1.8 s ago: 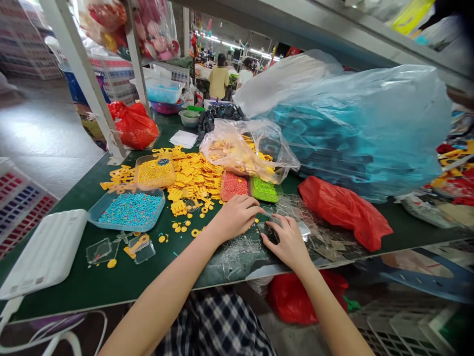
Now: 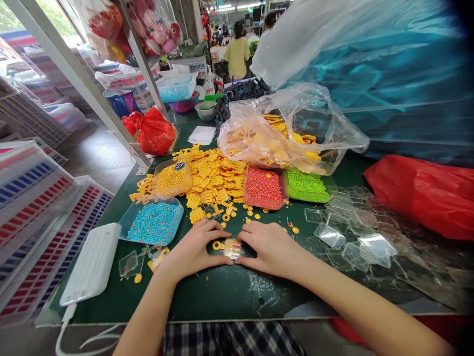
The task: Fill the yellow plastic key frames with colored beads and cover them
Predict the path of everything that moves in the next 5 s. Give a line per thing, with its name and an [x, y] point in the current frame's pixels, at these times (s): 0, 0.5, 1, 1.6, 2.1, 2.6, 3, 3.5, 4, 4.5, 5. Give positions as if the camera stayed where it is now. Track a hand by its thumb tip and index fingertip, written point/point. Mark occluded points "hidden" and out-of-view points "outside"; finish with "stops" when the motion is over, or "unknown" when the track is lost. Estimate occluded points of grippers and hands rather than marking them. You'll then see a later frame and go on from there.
yellow plastic key frame: [229, 247] [230, 248] [228, 247] [234, 229] [282, 115] hidden hidden hidden hidden hidden hidden
clear square plastic cover: [233, 249] [232, 249] [232, 247] [238, 229] [284, 116] hidden hidden hidden hidden hidden hidden
yellow plastic key frame: hidden hidden hidden hidden hidden hidden [229, 221] [233, 224] [239, 230] [234, 236] [236, 234]
left hand: [232, 263]/[233, 238] [231, 260]/[231, 243] [225, 256]/[228, 243] [232, 258]/[224, 217] [226, 242]/[219, 228] [228, 232]/[228, 216] [226, 230]/[224, 227] [231, 233]/[226, 232] [235, 240]/[229, 238] [210, 215]/[211, 212] [202, 218]/[210, 206]
right hand: [237, 260]/[243, 247] [237, 261]/[240, 251] [234, 258]/[237, 245] [225, 229]/[234, 237] [276, 106]/[283, 115] [235, 226]/[228, 218] [241, 238]/[234, 229] [236, 245]/[227, 227] [240, 236]/[229, 236] [237, 241]/[227, 236] [239, 238]/[227, 232]

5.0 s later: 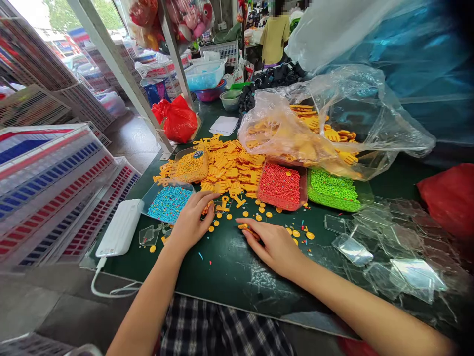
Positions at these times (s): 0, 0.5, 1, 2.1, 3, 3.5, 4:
yellow plastic key frame: [243, 226] [242, 226] [245, 226] [243, 244] stops
left hand: [211, 206]/[220, 196] [207, 212]/[218, 192] [216, 210]/[221, 190] [235, 229]/[229, 237] [246, 247]/[241, 237] [187, 192]/[190, 194] [191, 204]/[190, 196]
right hand: [244, 231]/[234, 223] [243, 231]/[235, 225] [244, 229]/[238, 228] [244, 249]/[246, 243] [241, 250]/[251, 244] [241, 253]/[252, 244] [244, 254]/[249, 241]

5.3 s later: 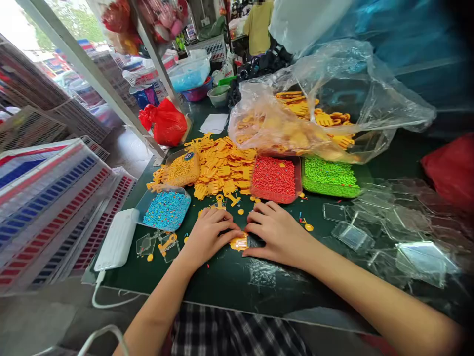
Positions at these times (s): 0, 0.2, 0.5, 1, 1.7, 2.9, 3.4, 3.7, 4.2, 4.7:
left hand: [244, 233]/[240, 231] [246, 233]/[241, 232] [246, 234]/[246, 233] [242, 227]/[243, 227] [243, 229]/[241, 231] [247, 230]/[245, 232] [238, 230]/[237, 231] [237, 234]/[235, 238] [227, 243]/[230, 247] [234, 256]/[240, 259]

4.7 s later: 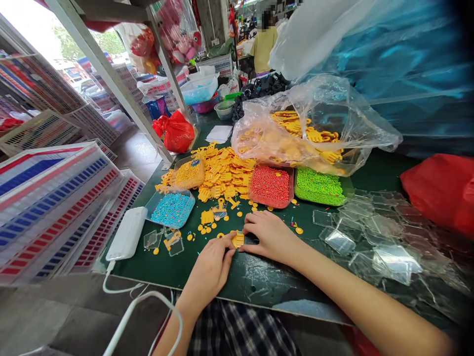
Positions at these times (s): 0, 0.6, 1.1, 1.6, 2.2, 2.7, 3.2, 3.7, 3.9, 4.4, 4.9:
left hand: [232, 249]/[237, 253] [186, 222]/[188, 223] [185, 180]/[185, 183] unknown
right hand: [239, 249]/[246, 237] [239, 250]/[246, 238] [240, 250]/[246, 239] [239, 250]/[247, 238] [239, 250]/[246, 236] [239, 249]/[247, 236] [239, 251]/[247, 236] [252, 255]/[255, 243] [243, 256]/[247, 245] [238, 255]/[240, 248] [234, 250]/[238, 251]

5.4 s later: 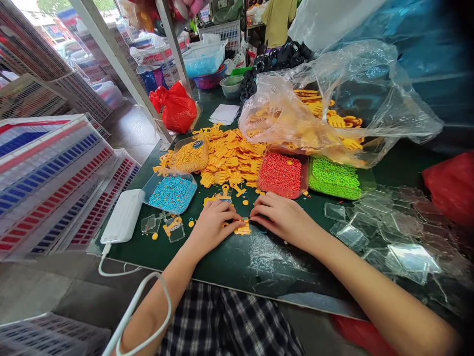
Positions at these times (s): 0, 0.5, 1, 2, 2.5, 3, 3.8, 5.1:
left hand: [245, 223]/[242, 223] [236, 219]/[235, 218] [238, 223]/[235, 225] [208, 162]/[206, 164] [213, 185]/[212, 183] [209, 174]/[211, 173] [213, 178]/[213, 177] [217, 181]/[215, 183]
right hand: [249, 219]/[251, 219] [242, 225]/[244, 225] [246, 236]/[245, 219] [239, 238]/[250, 224] stops

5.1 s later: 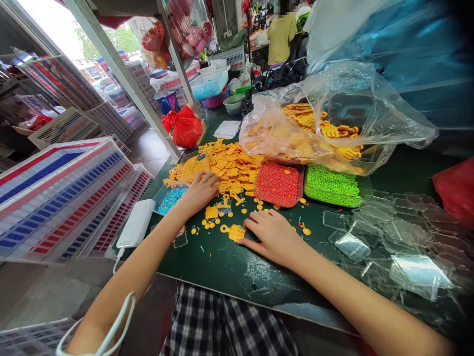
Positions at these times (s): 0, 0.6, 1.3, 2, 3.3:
left hand: [218, 190]/[217, 193] [237, 231]/[237, 234] [202, 193]/[201, 194] [210, 192]/[206, 195] [242, 191]/[239, 192]

